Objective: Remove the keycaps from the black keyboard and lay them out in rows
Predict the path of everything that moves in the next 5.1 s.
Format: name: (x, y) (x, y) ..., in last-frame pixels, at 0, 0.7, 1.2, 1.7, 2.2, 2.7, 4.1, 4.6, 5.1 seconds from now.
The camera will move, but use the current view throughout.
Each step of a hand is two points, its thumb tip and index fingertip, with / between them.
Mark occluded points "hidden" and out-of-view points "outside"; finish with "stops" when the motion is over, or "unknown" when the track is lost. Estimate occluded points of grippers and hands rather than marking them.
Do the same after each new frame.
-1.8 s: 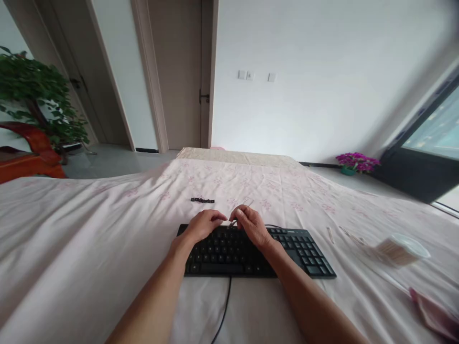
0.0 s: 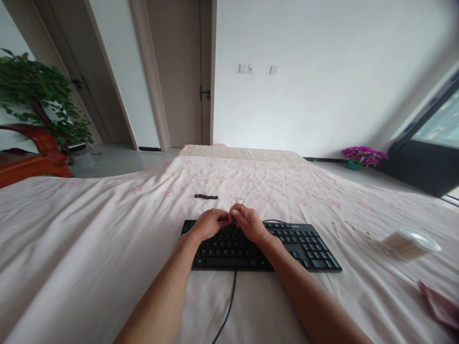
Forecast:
black keycap: hidden hidden hidden hidden hidden (234, 222) (224, 207) (221, 196) (220, 198)
left hand: (230, 222)/(230, 226) (227, 224)/(232, 225) (231, 227)/(232, 226) (231, 225)/(232, 226) (232, 220)/(232, 226) (231, 223)/(233, 223) (213, 213)/(218, 197) (196, 210)/(199, 206) (196, 211)/(200, 207)
right hand: (233, 211)/(231, 221) (236, 207)/(233, 217) (234, 211)/(232, 221) (233, 210)/(232, 221) (235, 212)/(234, 222) (240, 208)/(232, 213) (227, 207)/(227, 206) (225, 197)/(223, 196) (225, 198)/(222, 194)

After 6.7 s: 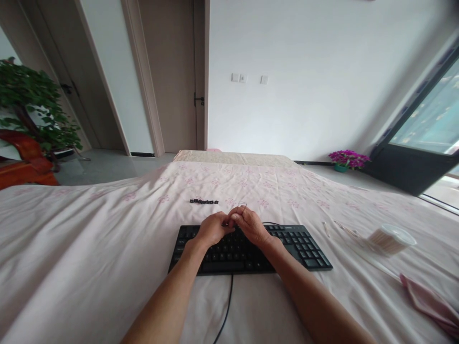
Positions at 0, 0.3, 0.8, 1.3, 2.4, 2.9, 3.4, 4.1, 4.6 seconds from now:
black keyboard: (248, 248) (248, 248) (247, 248) (248, 249) (248, 249) (247, 250) (234, 253) stops
wire keycap puller: (239, 215) (238, 215) (247, 216) (240, 212) hidden hidden (240, 212) (232, 222) (229, 220)
black keycap: hidden hidden hidden (229, 218) (222, 202) stops
left hand: (232, 229)/(230, 228) (234, 228)/(232, 227) (237, 226)/(236, 228) (228, 219)/(228, 207) (230, 225)/(232, 226) (229, 225)/(232, 226) (217, 229)/(220, 229) (223, 229)/(223, 234) (225, 232)/(222, 234)
right hand: (232, 214)/(230, 223) (234, 214)/(231, 223) (241, 211)/(237, 222) (236, 213)/(229, 209) (226, 201)/(225, 200) (225, 196)/(226, 200) (239, 200)/(228, 205) (222, 217)/(218, 226) (222, 217)/(219, 228)

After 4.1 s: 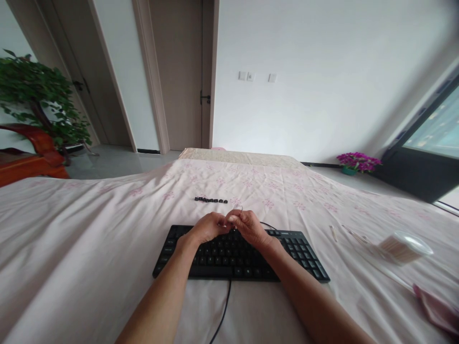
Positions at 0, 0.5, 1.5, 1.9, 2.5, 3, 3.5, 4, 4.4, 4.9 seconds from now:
wire keycap puller: (237, 222) (235, 219) (246, 218) hidden hidden hidden hidden (251, 210) (252, 213) (247, 218)
black keycap: hidden hidden hidden (228, 219) (234, 208) (230, 202) stops
left hand: (228, 228)/(227, 233) (230, 231)/(226, 233) (235, 226)/(233, 229) (226, 220)/(229, 209) (228, 221)/(231, 216) (228, 222)/(232, 219) (228, 223)/(232, 220) (232, 227)/(235, 224) (238, 229)/(244, 222) (235, 229)/(242, 232)
right hand: (228, 216)/(223, 225) (227, 216)/(224, 227) (240, 213)/(232, 223) (240, 211)/(232, 202) (237, 208)/(236, 208) (233, 201)/(233, 201) (233, 194)/(235, 199) (247, 201)/(243, 202) (250, 205)/(245, 214) (243, 216)/(241, 225)

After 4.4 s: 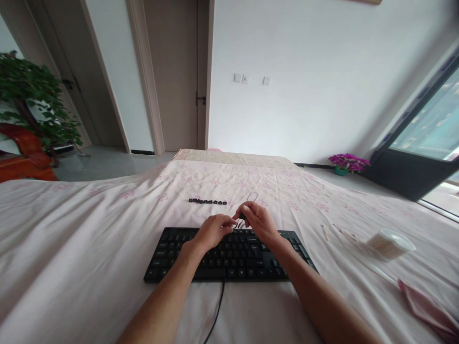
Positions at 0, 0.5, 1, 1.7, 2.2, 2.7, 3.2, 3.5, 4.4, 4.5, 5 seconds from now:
black keyboard: (231, 255) (232, 255) (232, 255) (232, 255) (231, 254) (231, 254) (231, 254) (231, 254) (221, 259) stops
wire keycap puller: (245, 214) (240, 219) (239, 222) (246, 224) (248, 218) hidden hidden hidden (250, 209) (247, 213) (242, 219)
black keycap: hidden hidden hidden hidden (231, 222) (231, 218) (232, 203) stops
left hand: (231, 230)/(238, 223) (229, 230)/(236, 233) (231, 230)/(234, 234) (239, 231)/(238, 234) (231, 223)/(233, 212) (230, 222)/(231, 208) (232, 227)/(237, 225) (233, 227)/(237, 226) (228, 233)/(231, 234) (226, 233)/(229, 233) (226, 235)/(233, 233)
right hand: (244, 205)/(239, 214) (236, 217)/(234, 226) (235, 219)/(233, 229) (243, 219)/(238, 228) (245, 214)/(237, 211) (233, 218)/(233, 219) (235, 201)/(235, 202) (232, 201)/(232, 202) (243, 201)/(243, 203) (241, 206)/(240, 208) (238, 216)/(233, 228)

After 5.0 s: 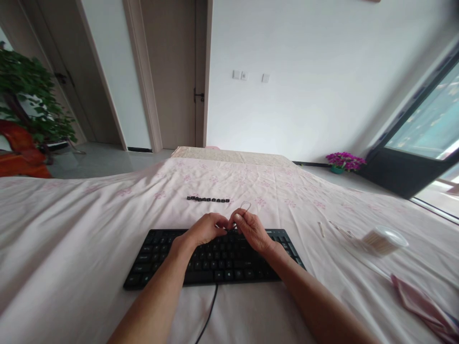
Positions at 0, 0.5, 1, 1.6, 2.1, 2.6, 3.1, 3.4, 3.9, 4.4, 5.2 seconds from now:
wire keycap puller: (240, 217) (238, 221) (238, 225) hidden hidden hidden (251, 201) (248, 216) (245, 218) (242, 221) (246, 224)
black keycap: hidden hidden (233, 226) (229, 220) (235, 200) stops
left hand: (225, 233)/(231, 231) (230, 233)/(230, 234) (231, 227)/(234, 224) (228, 223)/(229, 209) (228, 227)/(233, 222) (228, 226)/(233, 222) (231, 229)/(235, 225) (230, 231)/(237, 225) (230, 232)/(236, 231) (234, 231)/(234, 235) (240, 231)/(238, 235)
right hand: (236, 214)/(232, 225) (232, 221)/(230, 231) (238, 220)/(229, 222) (230, 219)/(229, 219) (238, 199)/(236, 199) (234, 200)/(233, 198) (247, 193)/(239, 202) (246, 207)/(236, 216) (240, 213)/(234, 228) (236, 218)/(233, 232) (244, 217)/(238, 230)

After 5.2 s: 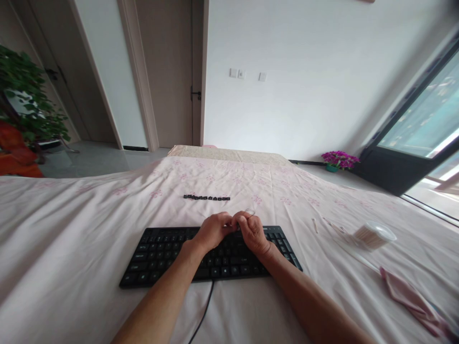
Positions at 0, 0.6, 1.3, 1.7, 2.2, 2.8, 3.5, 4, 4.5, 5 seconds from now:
wire keycap puller: (242, 221) (238, 219) hidden hidden hidden (252, 206) (244, 217) (237, 226) (242, 218) (244, 220)
black keycap: hidden (230, 222) (230, 218) (235, 198) stops
left hand: (236, 228)/(234, 232) (228, 224)/(233, 216) (227, 222)/(229, 208) (230, 225)/(233, 219) (230, 227)/(233, 222) (231, 229)/(235, 226) (231, 231)/(235, 230) (231, 232)/(233, 232) (239, 231)/(237, 233) (240, 230)/(236, 232)
right hand: (240, 214)/(234, 227) (237, 214)/(229, 206) (232, 216)/(232, 216) (239, 198)/(239, 197) (235, 198)/(235, 197) (248, 197)/(239, 205) (238, 213)/(234, 228) stops

